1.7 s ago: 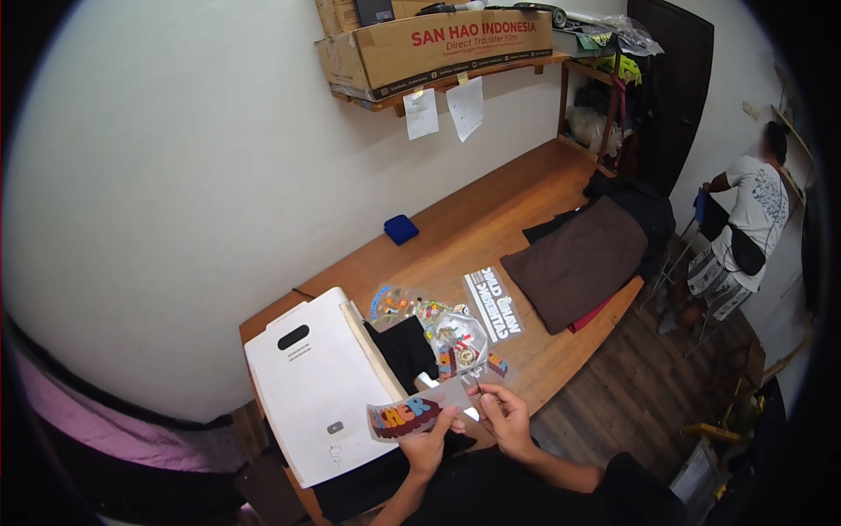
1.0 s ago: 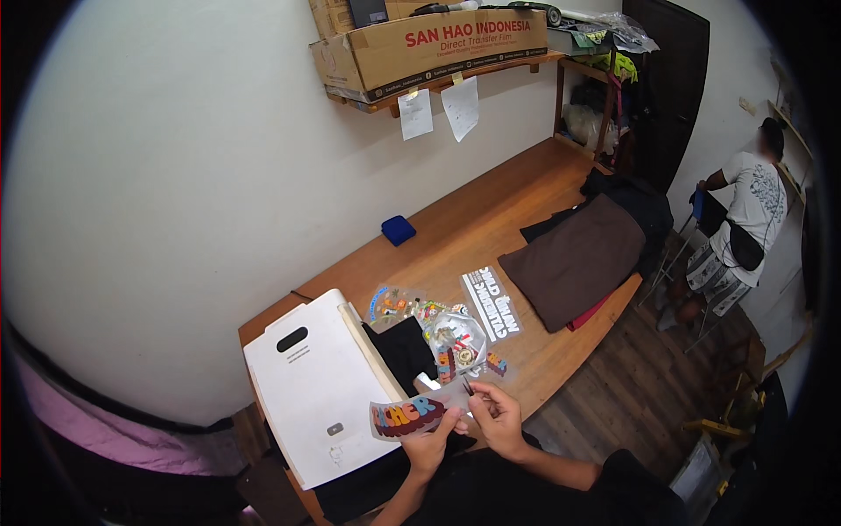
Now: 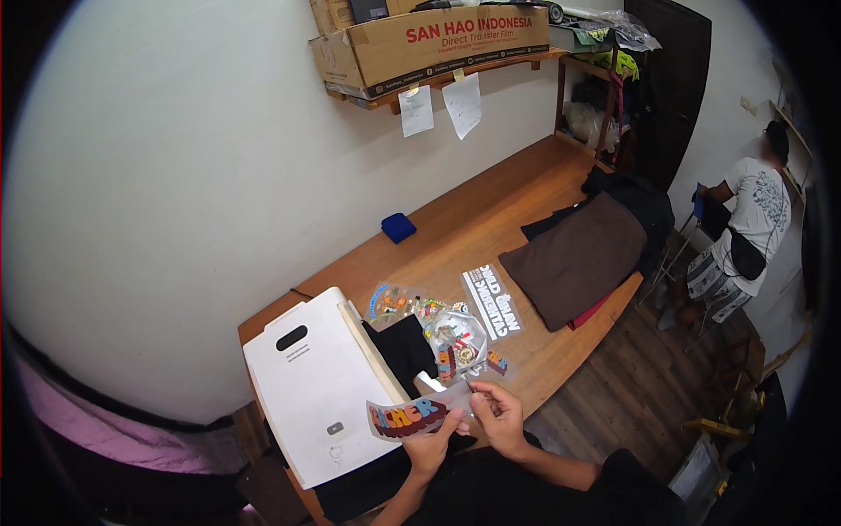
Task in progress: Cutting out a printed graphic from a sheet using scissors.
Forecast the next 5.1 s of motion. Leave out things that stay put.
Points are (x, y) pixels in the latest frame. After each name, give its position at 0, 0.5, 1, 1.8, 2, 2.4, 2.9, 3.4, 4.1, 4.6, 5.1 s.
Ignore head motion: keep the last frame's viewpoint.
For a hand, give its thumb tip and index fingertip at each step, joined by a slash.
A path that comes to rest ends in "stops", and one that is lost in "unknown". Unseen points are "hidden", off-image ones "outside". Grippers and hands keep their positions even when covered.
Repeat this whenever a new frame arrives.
left hand: (451, 413)/(440, 402) (454, 412)/(446, 404) (447, 407)/(434, 396) (442, 406)/(430, 393) (438, 405)/(424, 393) (441, 407)/(427, 395) (440, 407)/(429, 397) (443, 407)/(429, 397) (451, 410)/(438, 399) stops
right hand: (469, 399)/(464, 386) (472, 389)/(467, 379) (491, 384)/(472, 375) (482, 378)/(467, 362) (467, 404)/(460, 381) (466, 409)/(460, 391) (465, 412)/(461, 396) (467, 409)/(461, 394) (471, 403)/(465, 387) (471, 400)/(465, 386) (472, 388)/(467, 374)

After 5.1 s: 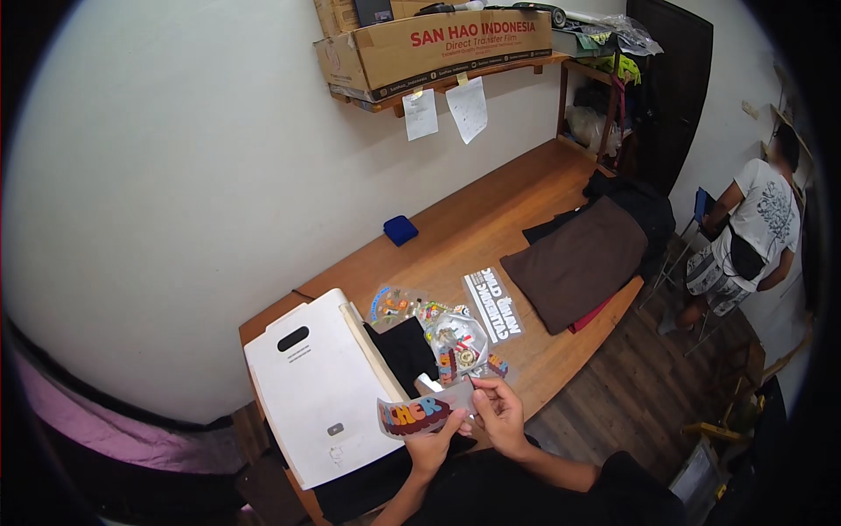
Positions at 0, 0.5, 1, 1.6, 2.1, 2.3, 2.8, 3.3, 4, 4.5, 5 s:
left hand: (454, 412)/(444, 403) (444, 407)/(430, 395) stops
right hand: (473, 390)/(468, 376) (472, 412)/(466, 394) stops

